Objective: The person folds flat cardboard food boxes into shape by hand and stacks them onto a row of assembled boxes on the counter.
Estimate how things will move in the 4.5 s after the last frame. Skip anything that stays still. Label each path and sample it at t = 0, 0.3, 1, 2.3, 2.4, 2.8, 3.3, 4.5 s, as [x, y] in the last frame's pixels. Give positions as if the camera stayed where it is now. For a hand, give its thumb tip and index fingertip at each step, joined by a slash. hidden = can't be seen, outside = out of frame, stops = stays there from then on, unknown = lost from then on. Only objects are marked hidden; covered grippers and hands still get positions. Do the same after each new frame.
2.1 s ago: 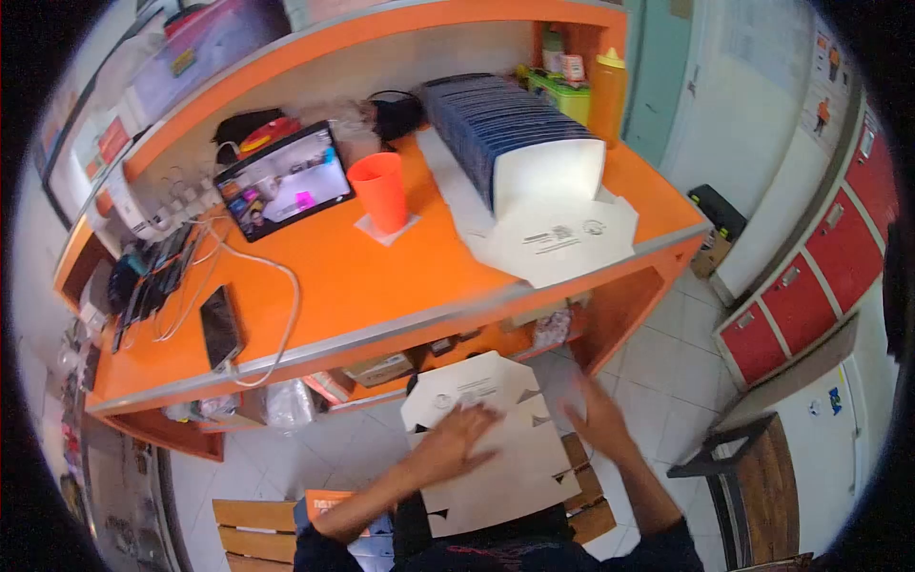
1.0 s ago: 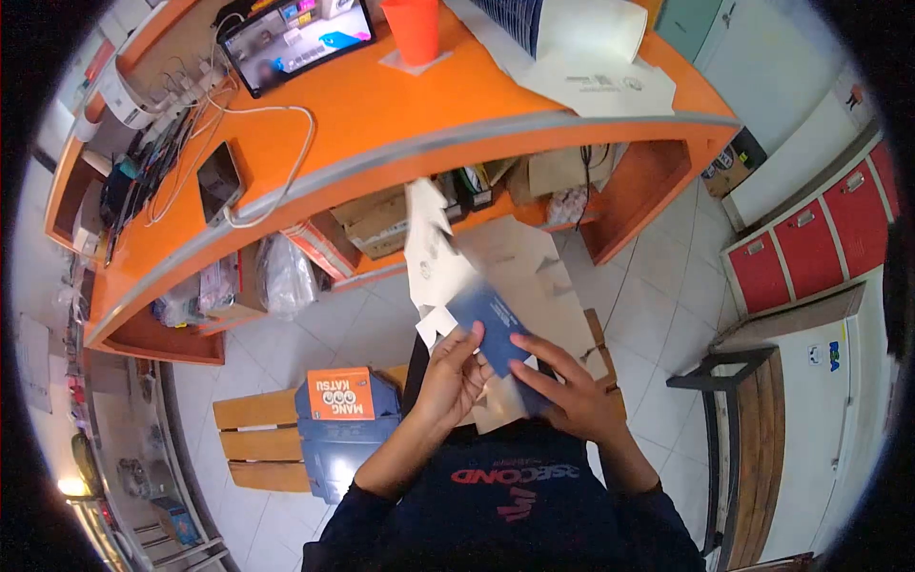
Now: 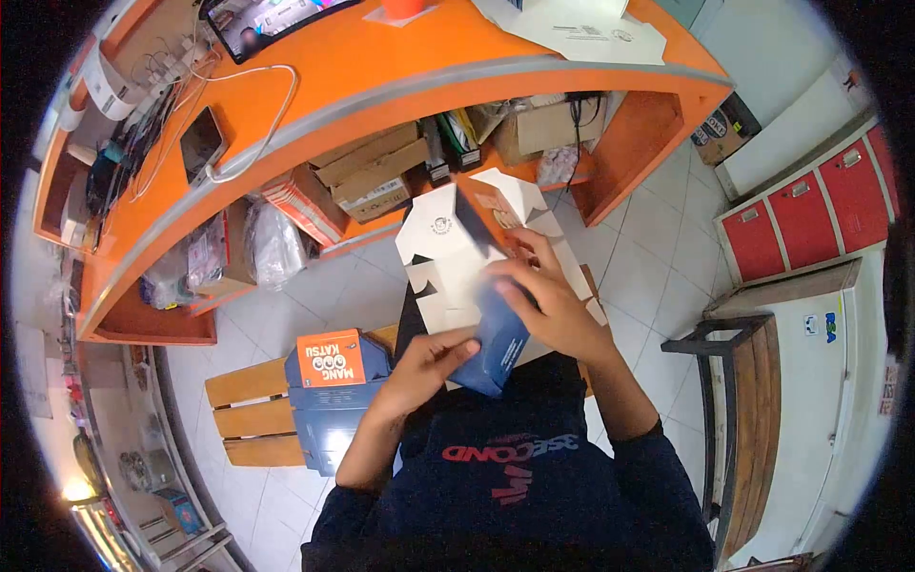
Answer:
blue and white cardboard food box: [469, 293] [476, 302] [519, 258] [482, 275] [481, 278] [468, 264] [467, 247] [592, 12]
left hand: [475, 345]/[482, 330] [481, 335]/[488, 326] [483, 354]/[482, 320] [505, 299]/[513, 287] [512, 304]/[519, 294] [444, 242]/[462, 227] [450, 233]/[469, 252] [541, 18]/outside
right hand: [501, 286]/[491, 270] [500, 315]/[494, 307] [616, 199]/[598, 193] [517, 278]/[522, 263] [508, 283]/[513, 267] [501, 331]/[485, 317] [502, 307]/[510, 272] [638, 2]/outside

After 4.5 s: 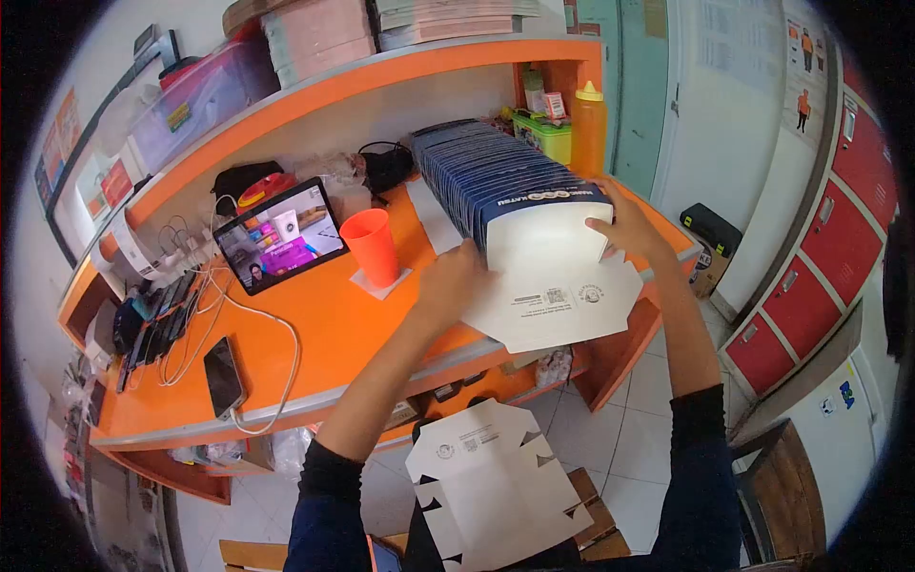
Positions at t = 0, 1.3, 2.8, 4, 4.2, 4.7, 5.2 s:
left hand: [500, 282]/[469, 260] [496, 241]/[484, 198] [503, 293]/[461, 207] [499, 278]/[461, 205] [501, 241]/[475, 182] [490, 217]/[486, 196] [483, 523]/[476, 479]
right hand: [589, 226]/[591, 181] [578, 199]/[588, 206] [577, 238]/[585, 226] [579, 245]/[584, 205] [591, 200]/[585, 171] [585, 180]/[581, 181] [555, 481]/[572, 452]

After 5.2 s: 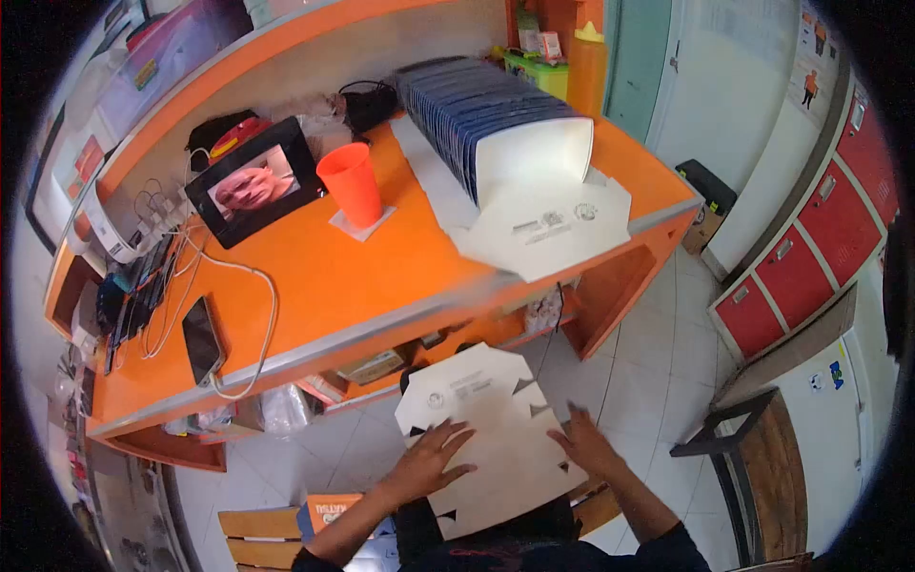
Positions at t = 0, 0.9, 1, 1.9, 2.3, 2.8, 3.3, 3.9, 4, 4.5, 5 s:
blue and white cardboard food box: [486, 436] [481, 445] [482, 445] [502, 441] [483, 458] [422, 492] [407, 482] [438, 504] [447, 506] [481, 475] [431, 476]
row of nested blue food boxes: [472, 104] [460, 105] [459, 100] [479, 114] [389, 310] stops
left hand: [476, 481]/[468, 433] [476, 168]/[458, 136] [482, 150]/[470, 125] [485, 211]/[430, 137] [492, 339]/[467, 317] [423, 523]/[431, 513] [454, 528]/[465, 518] [445, 539]/[452, 529] [449, 538]/[456, 530] [426, 554]/[382, 487] [459, 516]/[451, 512]
right hand: [548, 435]/[566, 404] [565, 463]/[564, 458] [573, 472]/[571, 469] [593, 465]/[598, 451] [545, 482]/[551, 463] [461, 570]/[437, 532] [453, 541]/[472, 498] [447, 514]/[446, 506] [457, 501]/[452, 497] [523, 476]/[520, 471] [474, 511]/[470, 494]

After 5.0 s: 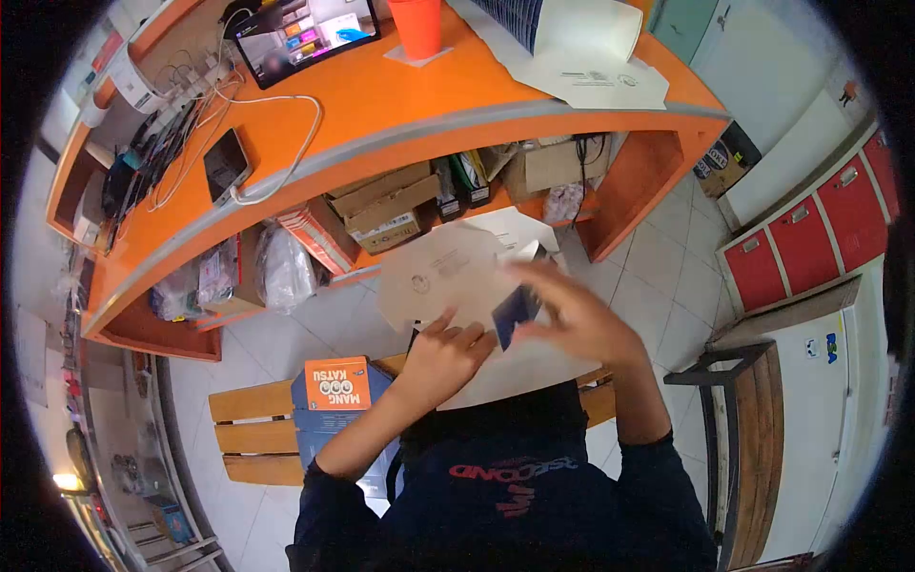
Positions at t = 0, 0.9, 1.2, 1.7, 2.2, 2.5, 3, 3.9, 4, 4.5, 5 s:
blue and white cardboard food box: [465, 293] [473, 305] [482, 266] [469, 281] [462, 295] [489, 262] [607, 99] [599, 58] stops
row of nested blue food boxes: [512, 17] [512, 17] [512, 17] [512, 17] [512, 17] [512, 17] [512, 17] outside stops
left hand: [486, 350]/[479, 344] [494, 317]/[503, 312] [457, 278]/[470, 263] [457, 284]/[468, 262] [465, 288]/[485, 286] [514, 277]/[527, 285] [731, 222]/[734, 177] [560, 42]/outside [559, 46]/outside stops
right hand: [524, 310]/[519, 292] [502, 313]/[504, 300] [483, 348]/[477, 319] [500, 352]/[491, 322] [506, 339]/[508, 302] [527, 318]/[545, 292] [709, 139]/[758, 98] [645, 46]/[648, 27] [646, 46]/[648, 23] [644, 38]/[640, 34] [649, 50]/[645, 22]

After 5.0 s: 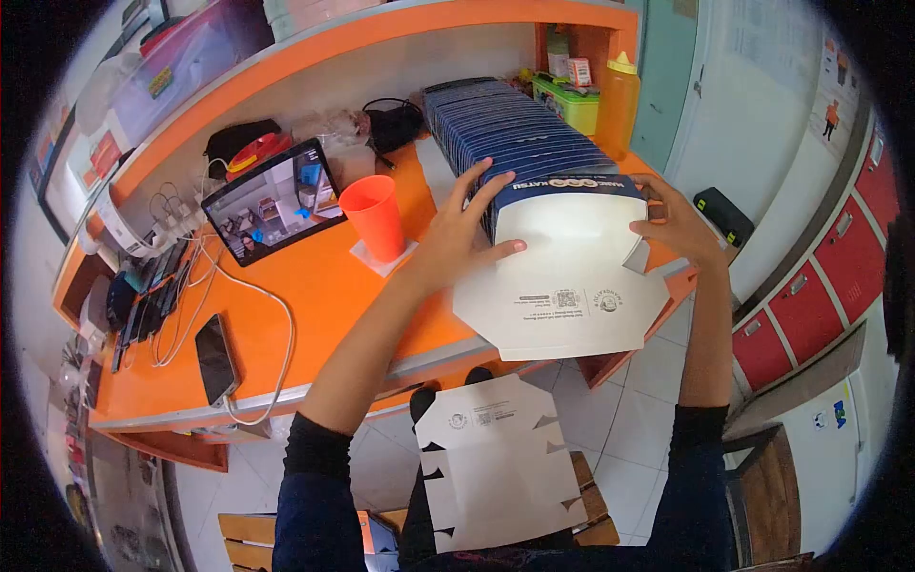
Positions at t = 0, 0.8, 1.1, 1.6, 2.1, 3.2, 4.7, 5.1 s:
blue and white cardboard food box: [566, 257] [565, 251] [563, 251] [557, 251] [558, 250] [559, 239] [558, 223] [555, 227]
blue and white cardboard food box: [497, 460] [497, 460] [497, 460] [497, 460] [497, 460] [497, 460] [488, 479] [493, 482]
left hand: [521, 250]/[509, 176] [523, 258]/[508, 178] [525, 284]/[472, 181] [512, 281]/[470, 180] [511, 272]/[467, 178] [506, 235]/[476, 157] [473, 538]/[466, 501] [502, 264]/[468, 250]
right hand: [631, 226]/[626, 182] [617, 191]/[613, 191] [611, 239]/[613, 219] [605, 247]/[606, 227] [606, 233]/[605, 226] [618, 205]/[616, 161] [541, 516]/[568, 485] [555, 526]/[576, 502]

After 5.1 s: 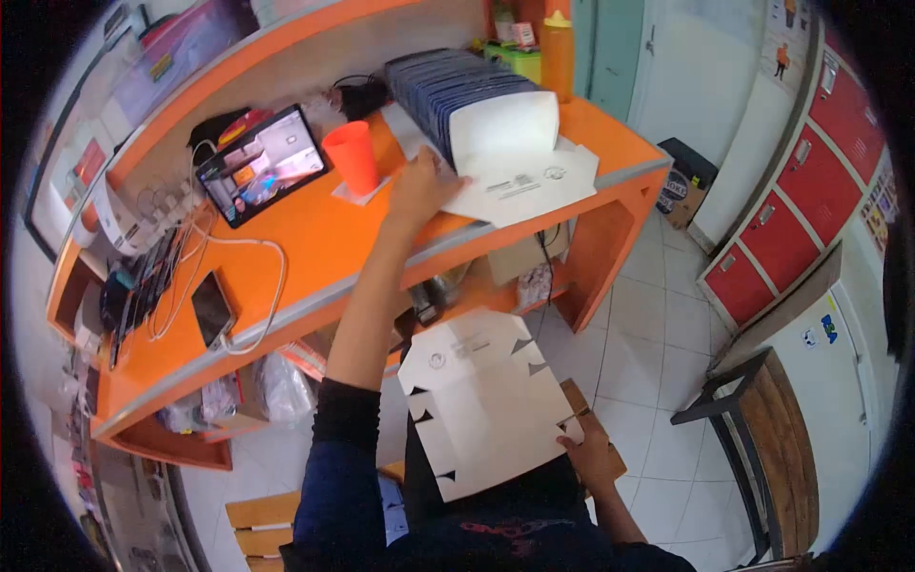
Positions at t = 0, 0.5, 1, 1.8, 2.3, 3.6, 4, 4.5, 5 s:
blue and white cardboard food box: [486, 400] [483, 400] [439, 400] [419, 425] [450, 449] [461, 412] [455, 418] [470, 426] [458, 398]
left hand: [464, 177]/[434, 171] [474, 179]/[447, 163] [450, 416]/[473, 411] [435, 468]/[451, 457] [455, 480]/[470, 476] [459, 462]/[457, 452] [478, 452]/[471, 442] [466, 427]/[472, 424] [434, 406]/[441, 386]
right hand: [556, 444]/[573, 418] [577, 423]/[587, 411] [505, 462]/[496, 445] [469, 481]/[454, 445] [450, 451]/[443, 441] [548, 324]/[545, 305] [490, 396]/[483, 377] [474, 391]/[480, 381] [465, 448]/[458, 428]

